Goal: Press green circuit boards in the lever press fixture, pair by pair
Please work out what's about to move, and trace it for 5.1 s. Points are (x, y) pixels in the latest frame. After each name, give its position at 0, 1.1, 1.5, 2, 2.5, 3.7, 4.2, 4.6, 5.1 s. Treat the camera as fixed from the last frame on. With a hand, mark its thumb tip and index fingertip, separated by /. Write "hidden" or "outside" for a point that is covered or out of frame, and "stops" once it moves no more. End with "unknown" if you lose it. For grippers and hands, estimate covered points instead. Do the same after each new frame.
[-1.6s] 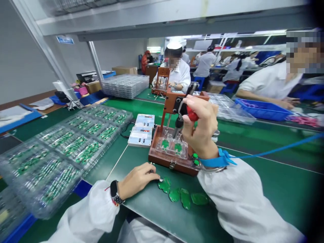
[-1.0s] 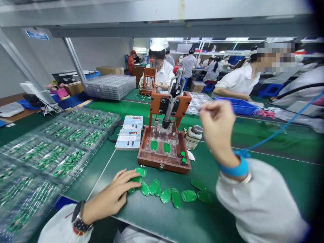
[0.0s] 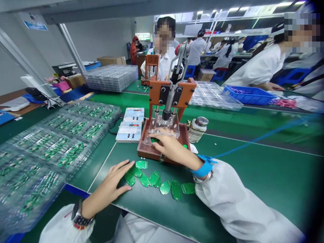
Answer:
press lever with red handle: (179, 51) (179, 51) (179, 51) (179, 51) (179, 51) (179, 51) (178, 78) (173, 104) (173, 107)
green circuit board: (154, 140) (240, 129) (240, 129) (240, 129) hidden hidden hidden hidden hidden
green circuit board: (130, 178) (133, 175) (135, 163) (154, 144) (153, 139) stops
green circuit board: (136, 171) (136, 170) (142, 158) (162, 144) (164, 141) (168, 140) stops
left hand: (129, 183)/(135, 163) (141, 175)/(134, 165) (145, 162)/(139, 148) (162, 147)/(161, 138) (160, 145)/(158, 135) (154, 141)/(156, 129) (137, 135)/(138, 120) (137, 137)/(139, 119) (130, 136)/(135, 117)
right hand: (154, 142)/(148, 136) (264, 105)/(262, 101) (205, 135)/(195, 136) (163, 150)/(160, 141) (161, 147)/(160, 140) (203, 81)/(197, 81) (179, 79)/(164, 48) (172, 113)/(158, 110) (169, 112)/(164, 117)

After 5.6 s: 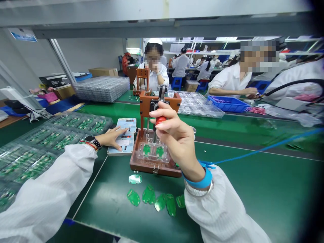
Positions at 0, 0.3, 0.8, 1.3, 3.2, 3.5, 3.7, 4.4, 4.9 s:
press lever with red handle: (161, 122) (161, 117) (161, 117) (161, 117) (161, 117) (161, 117) (161, 117) (166, 70) (164, 71)
green circuit board: (135, 179) (135, 179) (132, 179) (133, 184) (135, 194) stops
left hand: (122, 148)/(128, 130) (115, 159)/(120, 142) (133, 205)/(126, 178) (125, 205)/(123, 177) (135, 200)/(139, 184) (133, 198)/(136, 185) (134, 198)/(136, 186) (132, 199)/(136, 188) (132, 199)/(137, 189)
right hand: (158, 127)/(152, 130) (163, 148)/(151, 151) (136, 185)/(133, 183) (141, 186)/(136, 187) unknown

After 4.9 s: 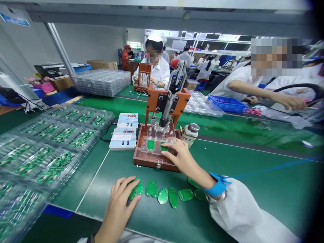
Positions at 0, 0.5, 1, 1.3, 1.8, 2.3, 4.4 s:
press lever with red handle: (176, 64) (176, 64) (176, 64) (176, 64) (176, 64) (176, 64) (177, 115)
green circuit board: (151, 144) (151, 145) (173, 141) (191, 137) (234, 129) (234, 129) hidden
green circuit board: (164, 146) (163, 151) (162, 157) (191, 147) (242, 127) (242, 127) hidden
green circuit board: (132, 193) (132, 193) (142, 148) (151, 148) (154, 146) stops
green circuit board: (139, 188) (139, 188) (147, 147) (159, 147) (167, 148) stops
left hand: (135, 193)/(140, 183) (136, 193)/(140, 184) (143, 153)/(147, 148) (156, 151)/(160, 147) (160, 151)/(165, 141) (154, 149)/(156, 141) (128, 145)/(131, 124)
right hand: (163, 152)/(162, 147) (148, 149)/(145, 143) (162, 166)/(157, 157) (222, 118)/(224, 114) (181, 145)/(176, 142) (162, 152)/(161, 146) (175, 123)/(179, 117)

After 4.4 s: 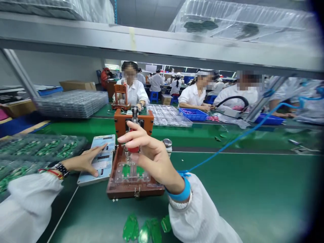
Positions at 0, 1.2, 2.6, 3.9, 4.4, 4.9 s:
press lever with red handle: (134, 144) (132, 142) (134, 141) (134, 142) (132, 141) (136, 93)
green circuit board: (129, 228) (129, 228) (129, 228) (129, 228) (129, 228) (120, 225)
green circuit board: (134, 228) (134, 228) (134, 228) (134, 228) (134, 228) (128, 221)
left hand: (102, 175)/(107, 147) (102, 160)/(100, 145) (135, 241)/(135, 217) (135, 237)/(136, 216) (131, 237)/(135, 216) (126, 237)/(133, 214)
right hand: (130, 154)/(126, 152) (131, 152)/(124, 156) (137, 164)/(119, 161) (127, 152)/(126, 139) (126, 152)/(127, 136) (155, 115)/(157, 114)

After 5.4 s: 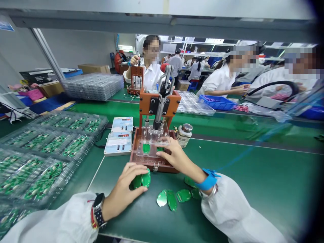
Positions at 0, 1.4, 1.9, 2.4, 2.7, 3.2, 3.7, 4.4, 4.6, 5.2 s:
press lever with red handle: (164, 68) (164, 68) (164, 68) (164, 68) (164, 68) (164, 68) (182, 40) (164, 112) stops
green circuit board: (160, 149) hidden (223, 129) (223, 129) (223, 129) (223, 129) hidden hidden hidden hidden
green circuit board: (138, 181) (148, 147) stops
green circuit board: (146, 178) (156, 148) (158, 149) stops
left hand: (145, 185)/(148, 174) (151, 151)/(153, 141) (148, 151)/(150, 143) (148, 152)/(150, 142) (143, 145)/(143, 136) (126, 140)/(127, 133) (127, 147)/(128, 128) (124, 146)/(125, 127) (122, 146)/(125, 126) (121, 147)/(122, 132)
right hand: (156, 152)/(153, 146) (193, 129)/(189, 126) (157, 152)/(153, 144) (158, 155)/(153, 146) (163, 151)/(159, 141) (173, 132)/(169, 129) (167, 55)/(171, 23) (190, 156)/(179, 151) (197, 162)/(186, 160) (184, 176)/(177, 180)

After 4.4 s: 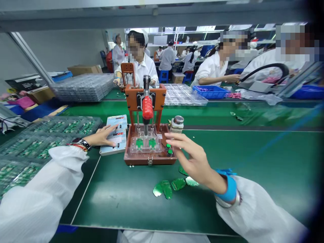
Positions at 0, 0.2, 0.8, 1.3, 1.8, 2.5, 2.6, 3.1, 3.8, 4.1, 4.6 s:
green circuit board: (158, 189) (158, 189) (158, 189) (158, 189) (158, 189) (158, 187) (158, 187) (159, 186) (154, 185) stops
green circuit board: (167, 190) (167, 190) (167, 190) (167, 190) (168, 190) (165, 186) (165, 187) (166, 186) (160, 184) stops
left hand: (119, 144)/(119, 126) (117, 145)/(119, 125) (116, 146)/(117, 131) (158, 204)/(170, 189) (168, 210)/(171, 177) (167, 201)/(169, 170) (167, 201)/(170, 171) (168, 198)/(170, 171) (163, 198)/(163, 167) stops
right hand: (177, 147)/(166, 143) (187, 152)/(177, 151) (176, 167)/(169, 171) (168, 200)/(159, 185) (168, 198)/(163, 186) (165, 196)/(160, 184) (166, 195)/(161, 184) (166, 193)/(161, 186) (163, 189)/(157, 189) (166, 177)/(162, 173) (143, 124)/(140, 103)

